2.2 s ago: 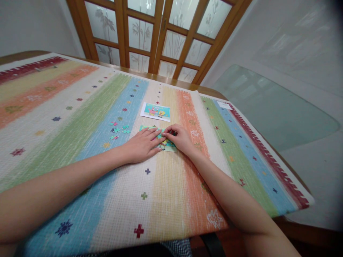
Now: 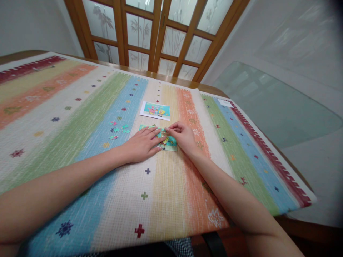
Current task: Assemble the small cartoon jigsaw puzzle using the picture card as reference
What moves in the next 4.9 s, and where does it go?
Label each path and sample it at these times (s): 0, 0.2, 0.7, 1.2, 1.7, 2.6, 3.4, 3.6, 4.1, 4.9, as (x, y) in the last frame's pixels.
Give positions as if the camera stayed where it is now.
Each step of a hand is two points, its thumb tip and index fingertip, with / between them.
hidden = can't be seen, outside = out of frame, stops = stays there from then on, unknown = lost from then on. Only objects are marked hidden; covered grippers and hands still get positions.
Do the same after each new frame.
left hand: (162, 149)/(166, 138) (162, 149)/(166, 138) (162, 149)/(166, 138) (162, 149)/(165, 138) (162, 149)/(166, 138) (161, 149)/(165, 138) (163, 150)/(163, 135) (163, 149)/(163, 135) (163, 150)/(165, 135) (122, 129)/(128, 126)
right hand: (166, 129)/(169, 131) (165, 129)/(168, 132) (164, 131)/(167, 134) (164, 132)/(167, 134) (170, 136)/(163, 133) (172, 136)/(163, 136) stops

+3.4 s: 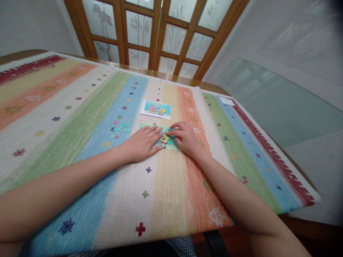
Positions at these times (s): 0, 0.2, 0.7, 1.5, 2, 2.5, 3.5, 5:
turquoise-green jigsaw piece: hidden hidden hidden hidden hidden hidden (119, 123) (144, 128)
left hand: (163, 148)/(164, 134) (163, 148)/(164, 134) (163, 149)/(166, 134) (123, 128)/(128, 125) (128, 127)/(128, 124) (129, 124)/(126, 123) (129, 126)/(126, 123) (142, 136)/(140, 135)
right hand: (174, 134)/(166, 135) (174, 134)/(166, 135) (174, 134)/(166, 135) (173, 135)/(166, 136) (172, 134)/(166, 135) (172, 134)/(166, 136) (172, 134)/(166, 135) (142, 127)/(147, 135)

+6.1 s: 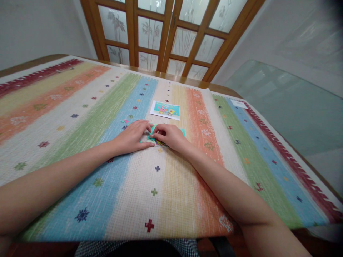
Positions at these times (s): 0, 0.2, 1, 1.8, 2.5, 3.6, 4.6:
left hand: (153, 145)/(151, 134) (154, 145)/(151, 134) (154, 145)/(151, 137) (153, 145)/(152, 140) (154, 145)/(152, 139) (120, 137)/(124, 131) (131, 138)/(127, 133)

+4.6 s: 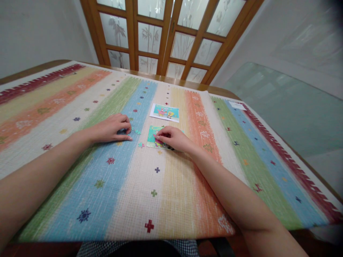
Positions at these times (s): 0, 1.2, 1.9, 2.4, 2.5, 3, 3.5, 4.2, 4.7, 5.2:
multicolored jigsaw piece: (128, 136) (150, 142) (164, 130) (162, 130) (160, 131) (158, 134) (162, 132) (162, 131) (163, 130) (161, 134)
left hand: (131, 140)/(127, 135) (142, 146)/(148, 148) (145, 147)/(148, 148) (150, 150)/(160, 144) stops
right hand: (155, 138)/(157, 141) (147, 139)/(154, 150) (162, 127)/(167, 130) (160, 131)/(164, 134) (159, 132)/(163, 135) (157, 134)/(160, 137) (162, 129)/(164, 133) (162, 131)/(164, 131) (167, 128)/(164, 129) (165, 133)/(163, 134)

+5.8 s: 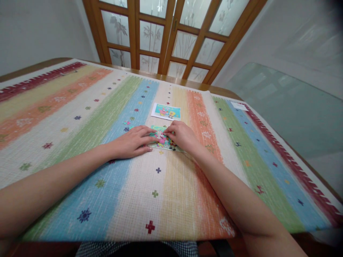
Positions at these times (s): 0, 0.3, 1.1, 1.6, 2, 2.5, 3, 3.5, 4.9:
pink jigsaw piece: (128, 123) (128, 122) (127, 120) (147, 129) (151, 132) (151, 133) (156, 129) (160, 131) (159, 136)
left hand: (152, 148)/(160, 141) (132, 124)/(130, 120) (128, 120)/(125, 121) (148, 129)/(144, 133) (150, 131)/(146, 135) (152, 133)/(151, 137) (151, 136)/(150, 140) (150, 141)/(153, 139) (150, 146)/(158, 145)
right hand: (168, 133)/(164, 134) (168, 134)/(165, 135) (168, 133)/(164, 135) (157, 131)/(155, 134) (151, 135)/(151, 136) (156, 135)/(153, 135) (158, 129)/(154, 130) (159, 129)/(163, 133) (159, 135)/(161, 134)

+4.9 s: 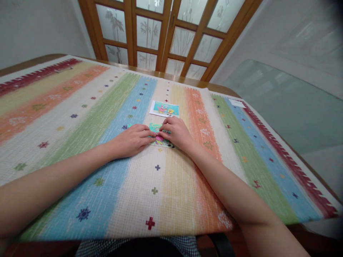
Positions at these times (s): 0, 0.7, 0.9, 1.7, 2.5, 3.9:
turquoise and pink jigsaw piece: hidden hidden hidden hidden (141, 143) (151, 134)
left hand: (148, 143)/(157, 142) (149, 143)/(156, 142) (149, 143)/(156, 141) (151, 144)/(157, 141) (140, 146)/(141, 139) (148, 137)/(148, 128)
right hand: (158, 133)/(160, 132) (157, 133)/(159, 132) (161, 125)/(161, 127) (160, 127)/(161, 134) (160, 129)/(161, 135) (153, 131)/(152, 137)

